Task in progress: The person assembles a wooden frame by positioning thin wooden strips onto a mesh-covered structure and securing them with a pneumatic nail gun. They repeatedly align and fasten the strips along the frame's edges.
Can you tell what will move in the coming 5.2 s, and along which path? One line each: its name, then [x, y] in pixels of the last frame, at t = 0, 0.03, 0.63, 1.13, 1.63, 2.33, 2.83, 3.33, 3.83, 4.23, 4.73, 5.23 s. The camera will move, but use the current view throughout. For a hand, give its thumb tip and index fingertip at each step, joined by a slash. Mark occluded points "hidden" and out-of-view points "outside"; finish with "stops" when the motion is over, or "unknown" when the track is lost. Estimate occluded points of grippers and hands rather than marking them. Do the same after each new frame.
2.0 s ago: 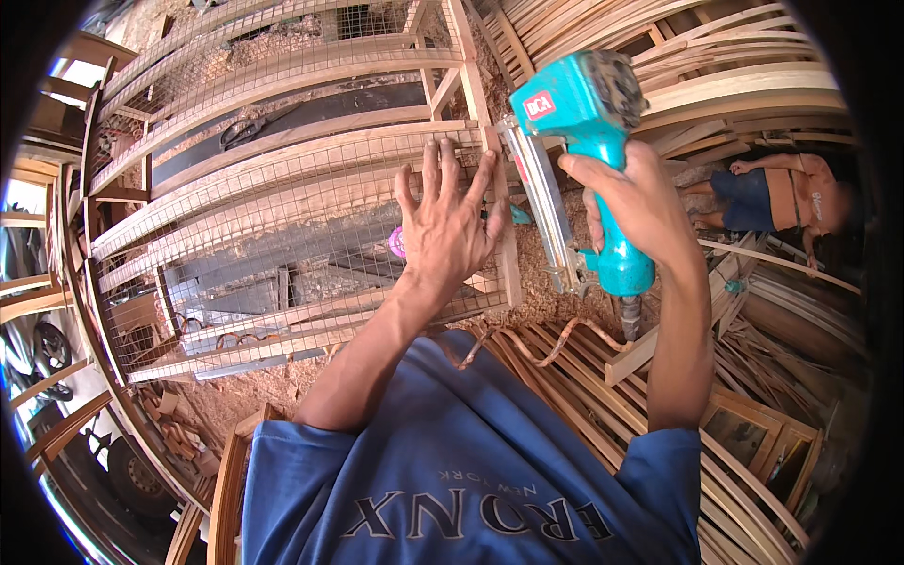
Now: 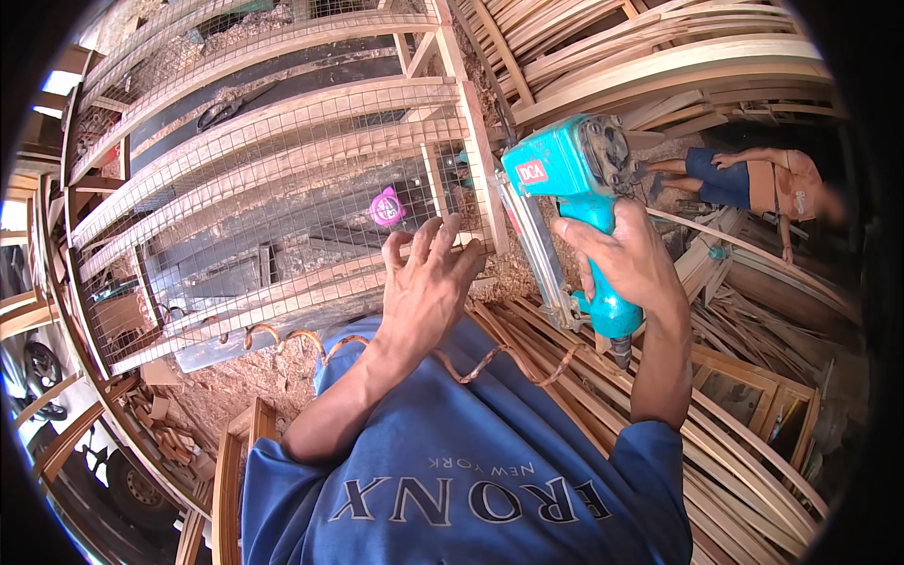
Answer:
teal pneumatic nail gun: [579, 209] [579, 210] [608, 235] [590, 273] [585, 267] [585, 263] [580, 266] [596, 283] [574, 299] [447, 329] [327, 301] [325, 279]
orange coiled air hose: [459, 376] [459, 376] [459, 376] [459, 376] [459, 376] [459, 376] [459, 376] [459, 376] [301, 342] [260, 356] [203, 351] [222, 309]
left hand: [467, 273]/[476, 247] [464, 273]/[476, 249] [450, 271]/[473, 241] [442, 275]/[473, 248] [446, 272]/[473, 247] [445, 271]/[473, 247] [445, 271]/[472, 245] [449, 277]/[471, 245] [329, 344]/[320, 325] [270, 365]/[278, 354] [198, 367]/[196, 354] [203, 387]/[203, 374]
right hand: [557, 225]/[568, 238] [557, 226]/[569, 239] [586, 244]/[589, 261] [567, 288]/[576, 305] [564, 280]/[573, 300] [562, 275]/[571, 293] [561, 277]/[567, 296] [582, 297]/[584, 286] [582, 295]/[566, 273] [460, 319]/[449, 305] [329, 299]/[327, 279] [327, 264]/[317, 270]

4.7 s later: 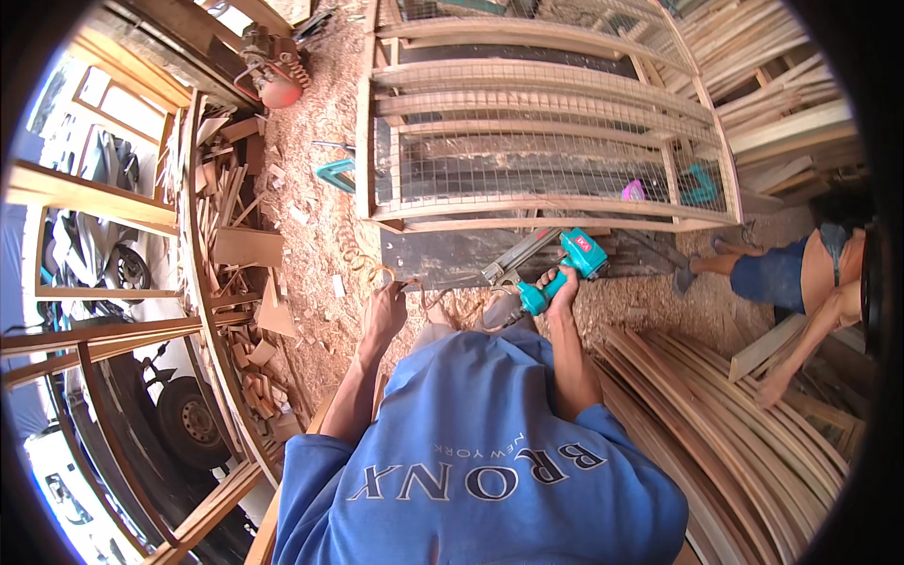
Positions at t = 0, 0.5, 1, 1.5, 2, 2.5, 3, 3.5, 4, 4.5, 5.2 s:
teal pneumatic nail gun: [562, 268] [564, 249] stops
orange coiled air hose: [403, 287] [431, 257] stops
left hand: [401, 295]/[402, 284] [456, 294]/[459, 281] outside [402, 231]/[417, 196] [386, 218]/[418, 204] [377, 214]/[394, 210] [376, 218]/[398, 208] [336, 260]/[335, 248] [266, 309]/[270, 309] [300, 337]/[303, 338] [69, 111]/[67, 116]
right hand: [564, 267]/[559, 252] [566, 236]/[553, 241] [563, 249]/[554, 278] [426, 229]/[416, 187] [531, 215]/[550, 182] [671, 215]/[687, 198] [686, 219]/[694, 204] [464, 284]/[453, 278] [274, 281]/[277, 265] [332, 239]/[343, 237] [307, 180]/[312, 184]

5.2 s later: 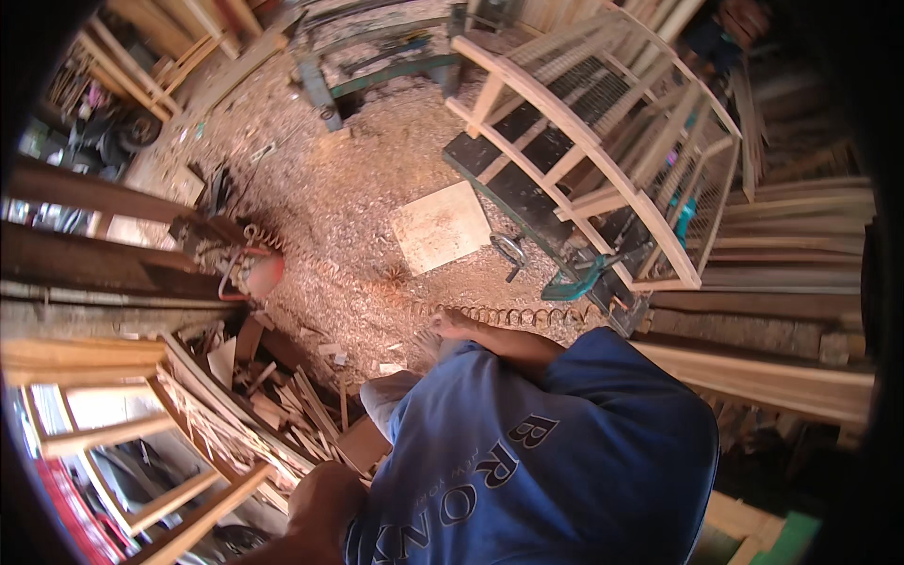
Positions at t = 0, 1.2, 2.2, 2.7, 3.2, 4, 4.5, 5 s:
long thin wooden strip: hidden hidden hidden [642, 461] [654, 464] [638, 467] [654, 470] [616, 394]
left hand: outside [358, 299]/[362, 296] [435, 346]/[436, 343] [479, 353]/[476, 348] [455, 363]/[451, 360] [463, 343]/[460, 340] [505, 361]/[504, 355] [512, 386]/[517, 379]
right hand: [429, 327]/[432, 327] [287, 555]/[274, 546] [679, 500]/[680, 506] [686, 492]/[677, 500] [688, 481]/[682, 498] [679, 500]/[671, 508] [688, 491]/[685, 488] [728, 430]/[710, 426]

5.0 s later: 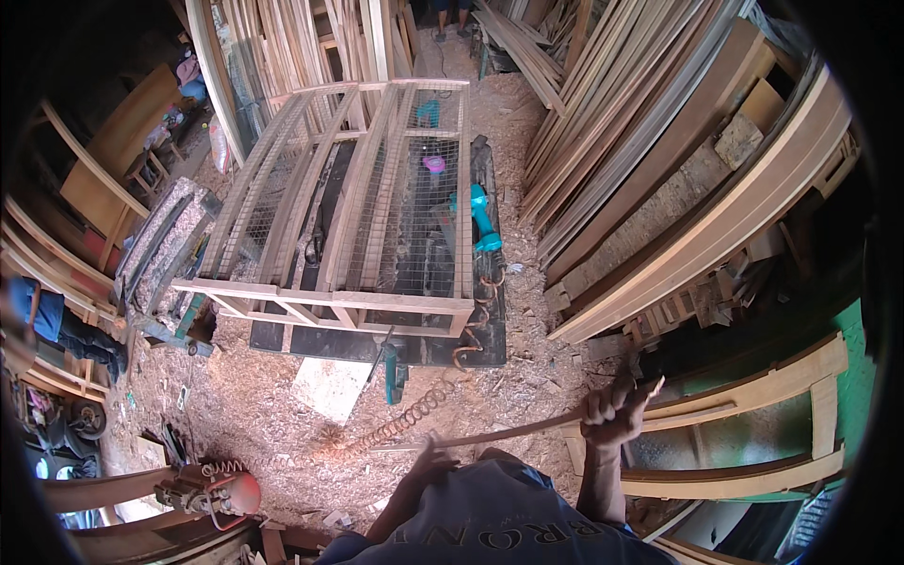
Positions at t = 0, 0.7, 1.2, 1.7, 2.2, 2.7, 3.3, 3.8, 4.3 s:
long thin wooden strip: [523, 429] [320, 433] [328, 258] [452, 242] [452, 219] [445, 207] [449, 215] stops
left hand: [452, 470]/[456, 461] [227, 435]/[214, 411] [321, 314]/[343, 313] [458, 347]/[452, 359] [446, 327]/[433, 335] [440, 343]/[429, 345] [445, 349]/[438, 346] [441, 357]/[434, 359] [453, 334]/[437, 347]
right hand: [650, 394]/[622, 406] [512, 407]/[498, 422] [473, 407]/[465, 413] [523, 236]/[519, 201] [456, 206]/[446, 194] [451, 194]/[441, 186] [457, 192]/[443, 184] stops

